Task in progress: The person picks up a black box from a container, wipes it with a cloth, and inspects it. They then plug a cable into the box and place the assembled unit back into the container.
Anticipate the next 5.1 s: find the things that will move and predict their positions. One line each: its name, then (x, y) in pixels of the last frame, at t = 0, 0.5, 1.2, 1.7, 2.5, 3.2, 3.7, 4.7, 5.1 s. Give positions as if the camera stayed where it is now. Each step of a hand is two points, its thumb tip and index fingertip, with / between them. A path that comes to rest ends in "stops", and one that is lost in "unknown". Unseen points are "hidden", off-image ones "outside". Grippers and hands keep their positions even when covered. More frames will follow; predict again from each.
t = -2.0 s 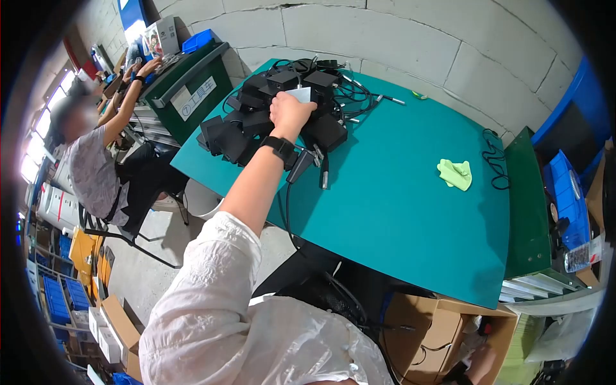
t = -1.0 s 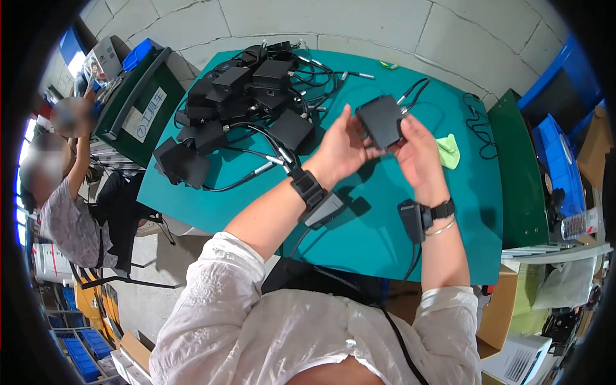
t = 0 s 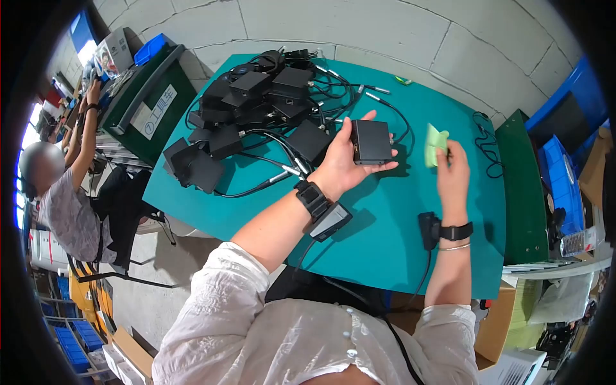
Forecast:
black box with cable: (372, 141) (367, 144) (387, 149) (392, 154) (406, 164) (353, 130) (349, 128) (348, 131) (353, 127)
light green cloth: (436, 145) (383, 141) (466, 150) (453, 170) stops
left hand: (345, 118)/(376, 114) (350, 118)/(378, 125) (370, 120)/(392, 122) (380, 128)/(393, 127) (388, 136)/(413, 127) (340, 110)/(365, 107) (338, 110)/(355, 104) (348, 119)/(350, 108) (358, 120)/(354, 107)
right hand: (437, 153)/(440, 148) (380, 175)/(382, 139) (478, 149)/(477, 148) (414, 152)/(400, 163) (436, 146)/(425, 136) (488, 150)/(476, 136) (457, 149)/(449, 143) (448, 149)/(444, 142) (432, 159)/(436, 157)

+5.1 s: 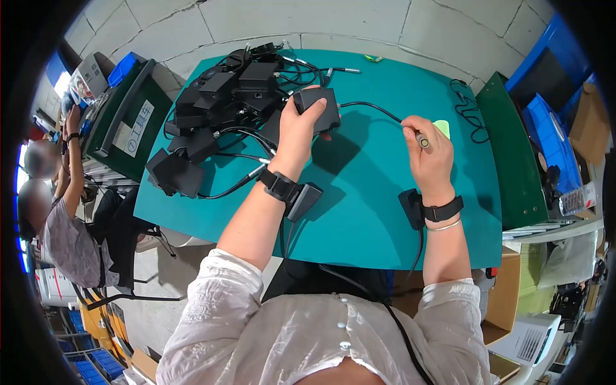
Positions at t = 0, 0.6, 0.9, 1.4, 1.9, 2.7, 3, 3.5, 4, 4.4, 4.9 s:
black box with cable: (319, 109) (322, 96) (324, 96) (344, 112) (345, 112) (356, 117) (371, 117) (512, 264) (435, 329) hidden hidden
black box with cable: (272, 127) (272, 127) (272, 127) (272, 127) (272, 127) (272, 127) (272, 127) (272, 127) (272, 127) (272, 127) (287, 125)
left hand: (324, 101)/(320, 90) (335, 108)/(325, 75) (337, 109)/(326, 76) (349, 123)/(353, 91) (352, 125)/(353, 91) (330, 98)/(363, 100) (344, 104)/(371, 103) (378, 147)/(385, 146) (371, 149)/(379, 150) (343, 141)/(341, 129) (296, 141)/(269, 113)
right hand: (404, 127)/(409, 125) (465, 112)/(452, 102) (466, 114)/(454, 106) (462, 118)/(453, 114) (467, 118)/(460, 112) (431, 107)/(413, 99) (449, 108)/(428, 101) (547, 290)/(544, 279) (446, 328)/(446, 330) (432, 329)/(432, 330) (452, 325)/(453, 326)

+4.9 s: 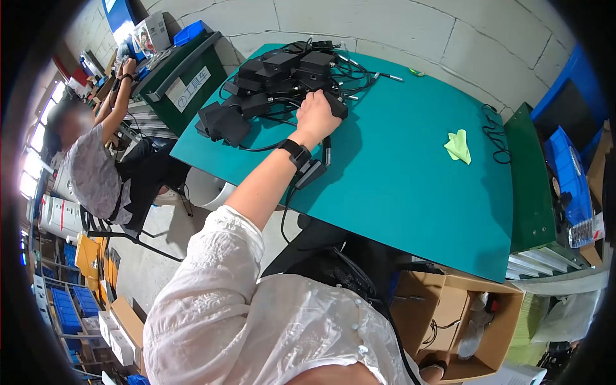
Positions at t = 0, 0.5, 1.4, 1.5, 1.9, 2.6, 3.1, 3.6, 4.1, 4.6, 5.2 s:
black box with cable: (333, 106) (377, 93) (376, 122) (375, 121) (377, 117) (357, 117) (380, 124) (375, 112) (390, 126) (368, 109) (339, 85)
light green cloth: (458, 146) (458, 146) (458, 146) (458, 146) (441, 132) (369, 100) (382, 105) (449, 144) (440, 142) stops
left hand: (338, 120)/(320, 93) (381, 110)/(359, 66) (354, 95)/(393, 107) (352, 94)/(391, 107) (349, 87)/(390, 103) (344, 86)/(380, 104) (363, 94)/(394, 112) (354, 81)/(387, 100) (367, 87)/(397, 111) (343, 72)/(387, 91) (333, 72)/(352, 74)
right hand: (442, 350)/(443, 351) (496, 210)/(489, 202) (413, 122)/(413, 123) (436, 133)/(440, 128) (444, 136)/(443, 130) (368, 137)/(363, 111) (382, 133)/(379, 107) (464, 126)/(463, 120) (409, 124)/(399, 134) (454, 111)/(443, 104) (483, 118)/(475, 113)

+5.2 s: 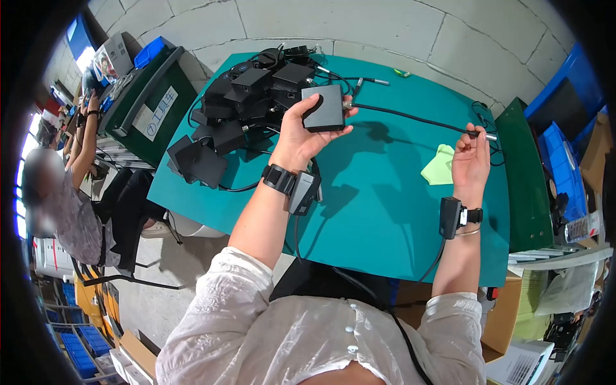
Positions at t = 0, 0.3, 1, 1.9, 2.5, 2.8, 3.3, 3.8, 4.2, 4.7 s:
black box with cable: (323, 108) (321, 106) (321, 103) (357, 118) (366, 129) (364, 125) (353, 119) (356, 121) (360, 123) (372, 129)
left hand: (316, 95)/(338, 92) (315, 95)/(332, 89) (313, 95)/(323, 84) (362, 139)/(371, 103) (366, 143)/(379, 119) (363, 138)/(376, 114) (342, 102)/(356, 108) (339, 103)/(362, 113) (359, 121)/(365, 108) (370, 147)/(380, 118)
right hand: (486, 134)/(477, 128) (478, 131)/(472, 125) (434, 140)/(433, 128) (490, 137)/(481, 128) (505, 147)/(497, 136) (504, 146)/(496, 135) (500, 144)/(490, 140) (495, 143)/(486, 143) (492, 142)/(484, 140) (490, 138)/(481, 133)

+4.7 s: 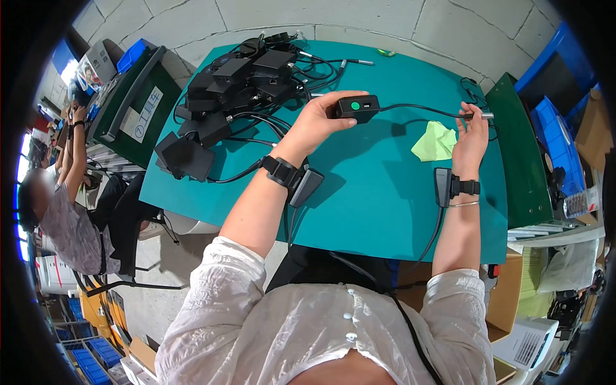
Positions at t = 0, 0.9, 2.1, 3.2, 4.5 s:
black box with cable: (357, 108) (372, 138) (522, 288) hidden hidden
black box with cable: (273, 62) (273, 62) (273, 62) (273, 62) (290, 65)
left hand: (355, 125)/(364, 95) (369, 120)/(373, 113) (375, 133)/(381, 132) (366, 133)/(371, 133) (291, 86)/(289, 60)
right hand: (480, 112)/(471, 107) (383, 140)/(390, 126) (513, 292)/(525, 286) (422, 252)/(424, 236) (487, 288)/(488, 281)

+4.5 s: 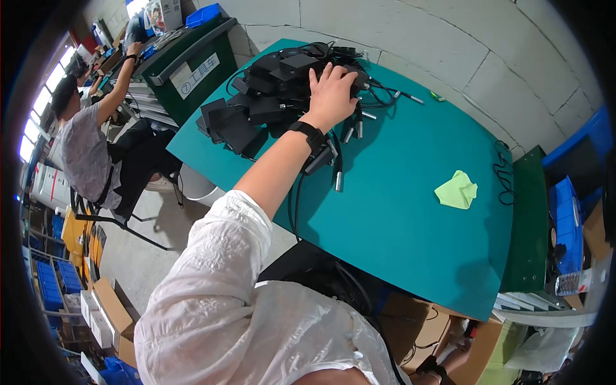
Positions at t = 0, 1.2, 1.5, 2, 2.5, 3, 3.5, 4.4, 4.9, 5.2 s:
black box with cable: (353, 79) (416, 156) (408, 160) (403, 149) (389, 157) (390, 163) (393, 156) (409, 150) (391, 133) (376, 125)
light green cloth: (456, 191) (456, 191) (456, 191) (447, 190) (414, 141) (417, 142) (420, 143) (469, 173) stops
left hand: (348, 98)/(354, 74) (392, 114)/(401, 130) (402, 129)/(427, 152) (396, 128)/(419, 137) (391, 131)/(410, 142) (389, 125)/(411, 145) (391, 121)/(412, 147) (394, 112)/(427, 142) (387, 111)/(418, 128) (368, 107)/(392, 118)
right hand: (463, 344)/(465, 338) (442, 146)/(429, 139) (433, 148)/(419, 148) (453, 183)/(461, 182) (387, 171)/(395, 141) (384, 176)/(393, 136) (397, 163)/(399, 135) (436, 153)/(422, 157) (490, 157)/(479, 142) (504, 167)/(496, 158)

